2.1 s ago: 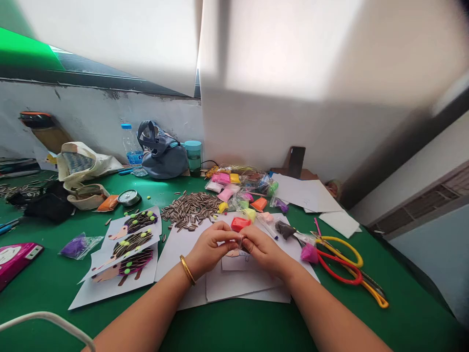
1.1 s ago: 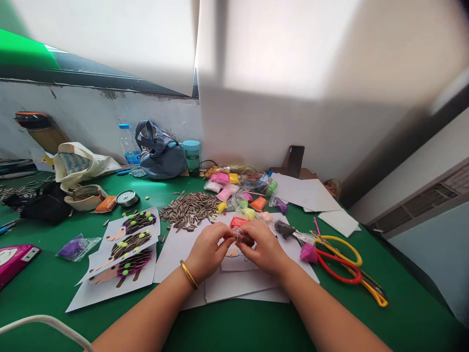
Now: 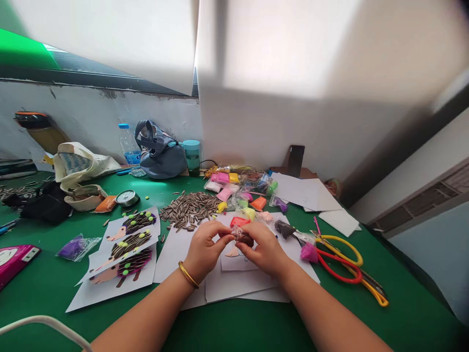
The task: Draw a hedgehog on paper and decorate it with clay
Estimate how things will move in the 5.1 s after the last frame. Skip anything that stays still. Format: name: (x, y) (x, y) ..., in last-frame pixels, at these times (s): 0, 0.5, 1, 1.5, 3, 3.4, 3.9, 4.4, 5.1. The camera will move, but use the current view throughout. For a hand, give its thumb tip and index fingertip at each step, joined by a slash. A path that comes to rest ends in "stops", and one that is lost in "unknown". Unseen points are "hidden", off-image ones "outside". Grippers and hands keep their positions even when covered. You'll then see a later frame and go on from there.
right hand: (238, 244)/(237, 235) (239, 243)/(237, 234) (238, 243)/(236, 234) (238, 241)/(239, 241) (254, 228)/(249, 217) (249, 232)/(242, 222) (247, 237)/(237, 227) (244, 239)/(235, 230) (247, 236)/(236, 228)

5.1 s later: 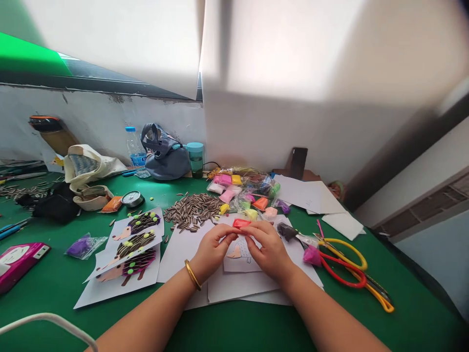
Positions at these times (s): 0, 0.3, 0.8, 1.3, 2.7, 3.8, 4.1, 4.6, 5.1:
tiny brown clay ball: (238, 233) (237, 236) (231, 235) (227, 247) (227, 255) hidden hidden (227, 257) (227, 257)
left hand: (236, 235)/(242, 233) (238, 236)/(235, 237) (231, 236)/(233, 236) (224, 250)/(228, 248) (224, 257)/(232, 254) (232, 253)/(233, 252) (232, 253)/(232, 252) (227, 230)/(230, 231) (237, 231)/(238, 221)
right hand: (249, 237)/(239, 229) (251, 235)/(241, 228) (252, 235)/(242, 228) (252, 235)/(243, 229) (251, 236)/(242, 231) (251, 237)/(243, 233) (251, 237)/(243, 232) (252, 236)/(245, 228) (259, 228)/(253, 220)

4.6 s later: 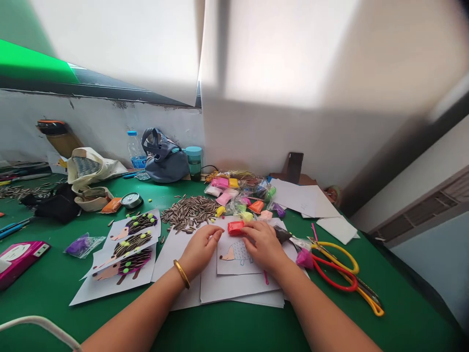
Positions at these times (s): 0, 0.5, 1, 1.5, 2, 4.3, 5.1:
left hand: (221, 232)/(225, 233) (231, 233)/(232, 223) (227, 239)/(230, 226) stops
right hand: (246, 238)/(239, 230) (254, 231)/(248, 223) (261, 226)/(253, 216) (260, 226)/(255, 216) (257, 226)/(250, 222) (280, 221)/(274, 218) (240, 233)/(237, 222)

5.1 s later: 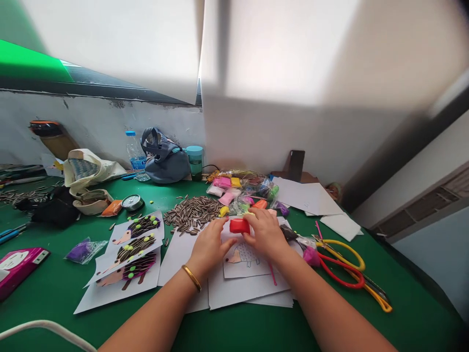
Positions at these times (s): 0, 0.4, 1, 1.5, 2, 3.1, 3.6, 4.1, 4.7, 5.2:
red clay packet: (240, 226) (237, 232) (242, 232) (242, 231) (239, 231) (242, 230) (244, 232) (244, 239) (248, 241) (246, 245)
left hand: (232, 238)/(231, 223) (238, 240)/(240, 224) (237, 237)/(241, 221) (243, 239)/(240, 244) (241, 238)/(243, 243) (242, 240)/(242, 249) stops
right hand: (245, 233)/(242, 222) (248, 233)/(241, 228) (248, 237)/(254, 243) (238, 247)/(241, 252) (244, 242)/(248, 253) (246, 240)/(250, 250) (246, 242)/(252, 250) (249, 237)/(251, 246) (241, 260)/(238, 230) (237, 256)/(233, 228)

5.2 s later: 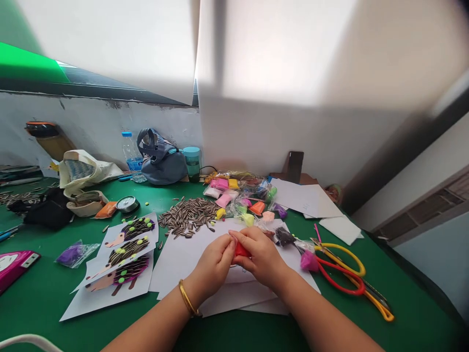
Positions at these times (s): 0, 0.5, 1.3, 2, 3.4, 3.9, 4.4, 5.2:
red clay packet: (241, 249) (242, 248) (245, 244) (242, 248) (243, 245) (242, 247) (242, 247) (240, 224)
small piece of red clay: hidden hidden hidden hidden hidden hidden (229, 240) (220, 237)
left hand: (236, 242)/(234, 255) (236, 239)/(235, 253) (231, 237)/(230, 251) (236, 243)/(235, 255) (234, 240)/(237, 241) (230, 239)/(231, 246) (227, 235)/(227, 244) (220, 225)/(221, 235)
right hand: (231, 261)/(228, 231) (232, 258)/(229, 230) (237, 254)/(235, 231) (235, 250)/(233, 243) (240, 254)/(234, 235) (239, 257)/(231, 238) (237, 255)/(231, 238) (244, 229)/(235, 217)

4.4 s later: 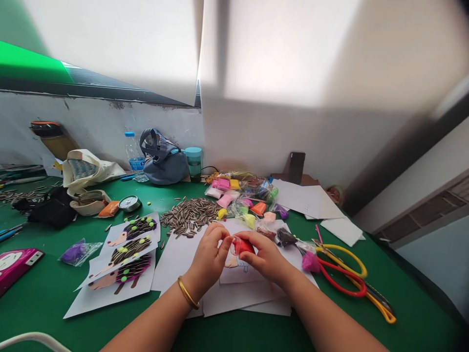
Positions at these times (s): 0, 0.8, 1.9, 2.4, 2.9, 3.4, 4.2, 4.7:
red clay packet: (244, 247) (241, 224) (238, 237) (239, 237) (239, 236) (240, 233) (240, 229) (240, 226)
small piece of red clay: (232, 240) (222, 237) (227, 233) (227, 233) (224, 231) (220, 227) (233, 238) (236, 250)
left hand: (229, 235)/(229, 244) (222, 225)/(223, 235) (226, 231)/(228, 234) (227, 231)/(229, 234) (223, 228)/(225, 234) (220, 224)/(220, 234) (231, 235)/(233, 236) (238, 246)/(237, 248)
right hand: (239, 255)/(233, 238) (246, 229)/(237, 217) (240, 240)/(232, 228) (240, 240)/(233, 228) (240, 239)/(233, 228) (241, 238)/(236, 226) (231, 245)/(229, 235) (232, 249)/(233, 237)

